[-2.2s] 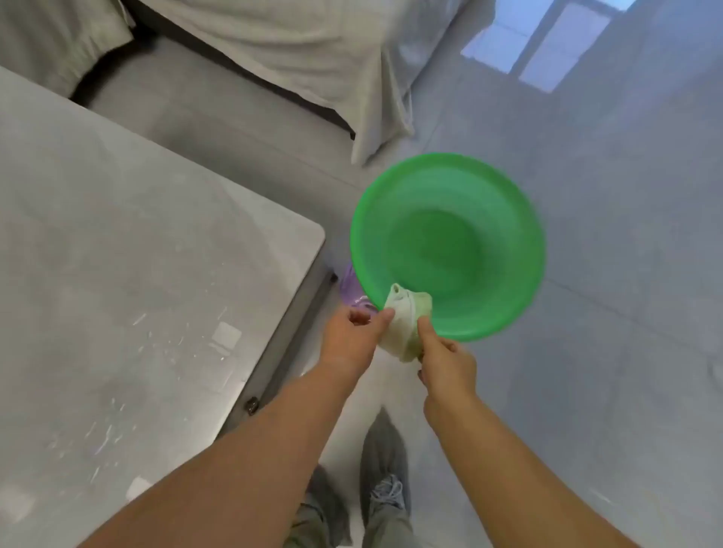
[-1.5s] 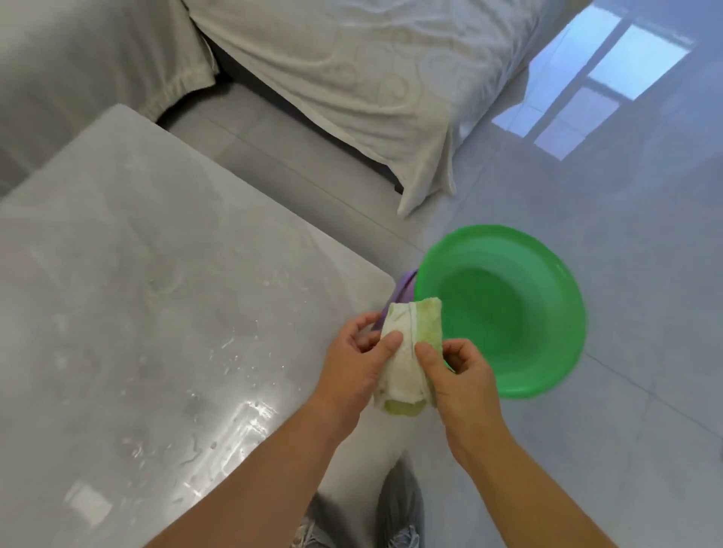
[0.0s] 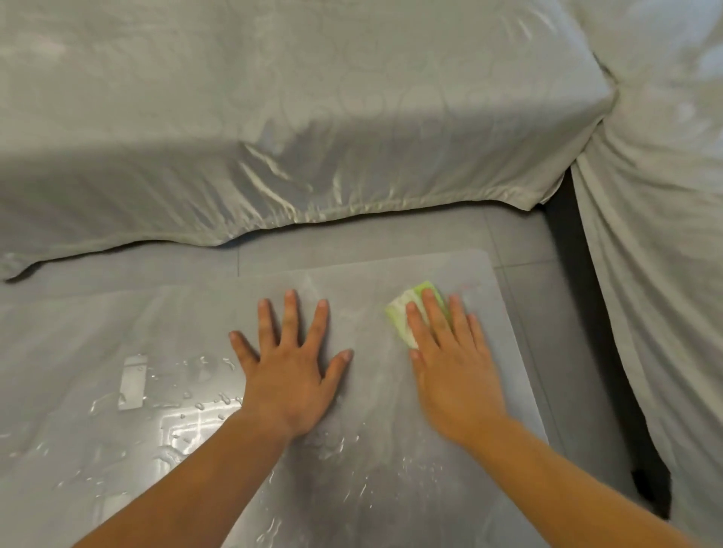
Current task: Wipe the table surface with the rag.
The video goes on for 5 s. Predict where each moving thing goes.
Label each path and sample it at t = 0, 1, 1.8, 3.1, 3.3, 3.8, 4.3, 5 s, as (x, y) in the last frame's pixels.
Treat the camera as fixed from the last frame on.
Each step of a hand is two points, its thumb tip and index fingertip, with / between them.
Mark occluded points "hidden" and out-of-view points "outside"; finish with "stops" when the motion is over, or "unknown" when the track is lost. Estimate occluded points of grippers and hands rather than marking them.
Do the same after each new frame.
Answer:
green and white rag: (418, 316) (437, 267) (387, 271) (366, 306) (339, 425) (330, 429) (352, 429) (368, 522)
left hand: (344, 347)/(319, 298) (329, 373)/(302, 317) (328, 373)/(296, 319) (306, 411)/(279, 359) (284, 423)/(270, 370) (285, 499)/(271, 428) outside/(270, 481) outside/(304, 477)
right hand: (417, 349)/(415, 306) (429, 289)/(434, 252) (392, 300)/(380, 264) (368, 345)/(357, 301) (366, 470)/(328, 430) (358, 464)/(323, 429) (368, 471)/(346, 421) outside/(361, 524)

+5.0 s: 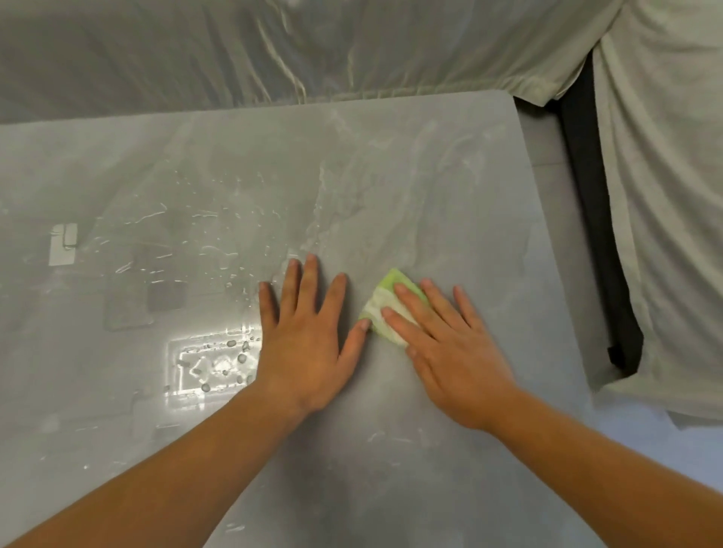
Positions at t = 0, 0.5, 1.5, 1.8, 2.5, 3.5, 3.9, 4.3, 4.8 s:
green and white rag: (395, 307) (460, 258) (490, 288) (420, 305) (347, 414) (508, 360) (547, 373) (562, 416) (465, 418)
left hand: (363, 317)/(340, 270) (411, 335)/(379, 282) (404, 329)/(383, 280) (341, 386)/(321, 330) (296, 429)/(288, 361) (389, 485)/(365, 413) (414, 494)/(376, 415) (413, 492)/(377, 415) (351, 503)/(330, 436)
right hand: (416, 350)/(390, 308) (475, 290)/(455, 252) (482, 331)/(483, 285) (424, 344)/(411, 300) (364, 457)/(341, 410) (508, 398)/(505, 351) (548, 409)/(540, 363) (562, 457)/(557, 407) (453, 463)/(454, 411)

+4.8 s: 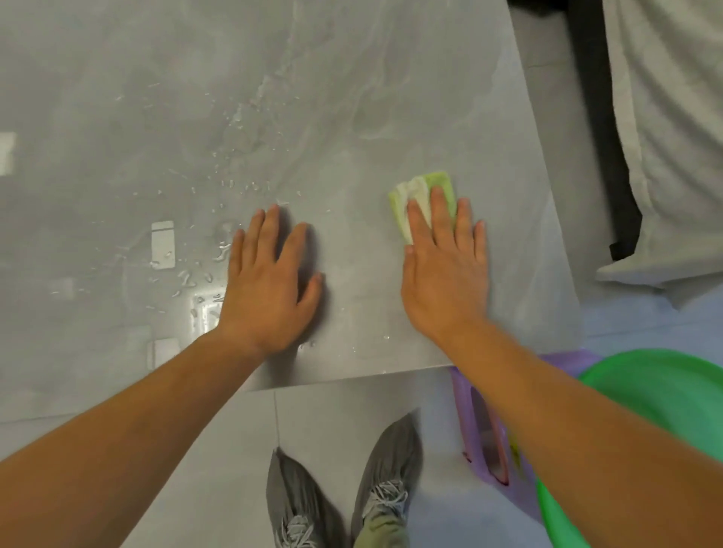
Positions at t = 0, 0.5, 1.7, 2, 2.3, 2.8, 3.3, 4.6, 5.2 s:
green and white rag: (424, 207) (331, 285) (464, 251) (414, 191) (333, 216) (353, 7) outside outside (280, 7)
left hand: (316, 272)/(300, 226) (277, 266)/(283, 232) (303, 309)/(297, 260) (282, 263)/(266, 211) (254, 244)/(250, 211) (248, 59)/(234, 22) (253, 32)/(238, 1) (214, 59)/(197, 31) (211, 55)/(196, 27)
right hand: (413, 249)/(414, 204) (338, 338)/(324, 283) (443, 289)/(460, 243) (402, 229)/(410, 187) (333, 259)/(329, 217) (351, 42)/(351, 5) outside (249, 3)/outside (302, 34)/(279, 12)

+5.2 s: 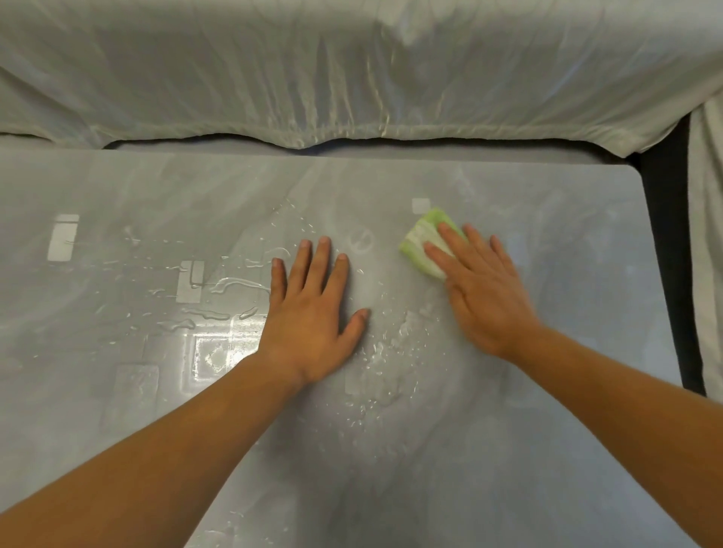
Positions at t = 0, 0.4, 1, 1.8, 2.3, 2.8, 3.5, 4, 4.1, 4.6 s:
green and white rag: (433, 243) (426, 276) (357, 241) (384, 317) (385, 326) (342, 278) (392, 372) (400, 393) (397, 375) (321, 403)
left hand: (365, 304)/(342, 251) (362, 310)/(343, 257) (338, 338)/(319, 285) (348, 342)/(315, 285) (332, 384)/(321, 329) (321, 394)/(302, 336) (313, 440)/(303, 376) (306, 491)/(296, 427) (307, 492)/(294, 429) (275, 543)/(257, 470)
right hand: (455, 279)/(429, 245) (440, 316)/(422, 274) (368, 280)/(352, 242) (401, 359)/(381, 319) (395, 369)/(378, 329) (356, 316)/(340, 270) (414, 411)/(390, 372) (411, 438)/(395, 390) (400, 421)/(390, 371) (335, 454)/(315, 403)

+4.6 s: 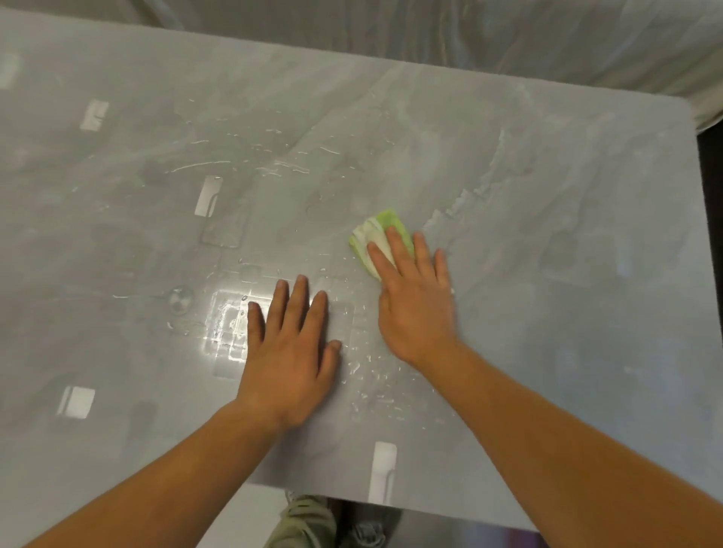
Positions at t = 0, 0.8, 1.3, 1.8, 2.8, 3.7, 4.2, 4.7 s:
green and white rag: (382, 244) (442, 339) (361, 394) (342, 408) (302, 408) (298, 317) (327, 249) (358, 151)
left hand: (334, 337)/(321, 290) (330, 379)/(320, 320) (305, 396)/(307, 344) (287, 420)/(287, 359) (224, 405)/(229, 350) (242, 305)/(242, 248) (265, 247)/(258, 192) (281, 186)/(270, 140)
right hand: (387, 291)/(376, 244) (442, 384)/(436, 336) (366, 444)/(356, 399) (360, 447)/(337, 408) (296, 462)/(291, 408) (308, 362)/(294, 320) (344, 284)/(326, 250) (368, 184)/(355, 153)

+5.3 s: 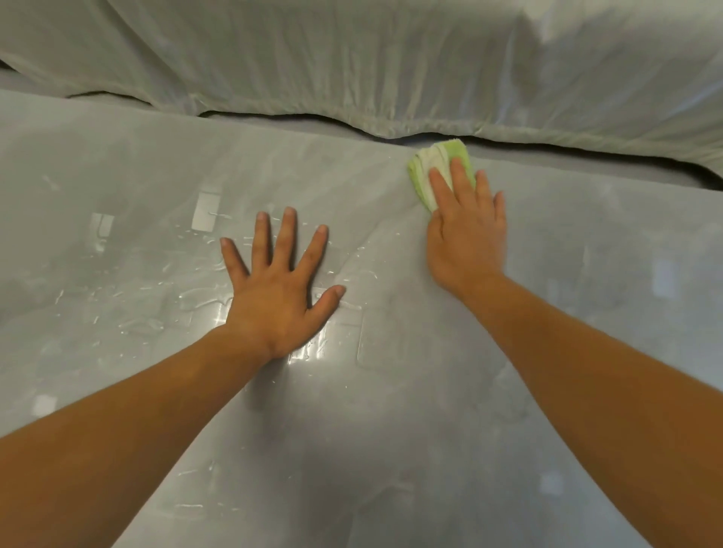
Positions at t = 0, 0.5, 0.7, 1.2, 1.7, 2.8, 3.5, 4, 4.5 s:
green and white rag: (441, 174) (367, 185) (377, 155) (358, 186) (303, 286) (323, 355) (281, 505) outside outside
left hand: (340, 281)/(319, 223) (339, 281)/(319, 225) (334, 274)/(315, 219) (281, 301)/(269, 243) (260, 342)/(259, 288) (248, 449)/(238, 378) (230, 527)/(233, 448) outside/(181, 504) outside/(132, 495)
right hand: (440, 214)/(438, 171) (382, 225)/(367, 186) (390, 189)/(379, 152) (352, 226)/(355, 187) (313, 327)/(300, 286) (339, 397)/(323, 354) outside/(277, 514) outside outside

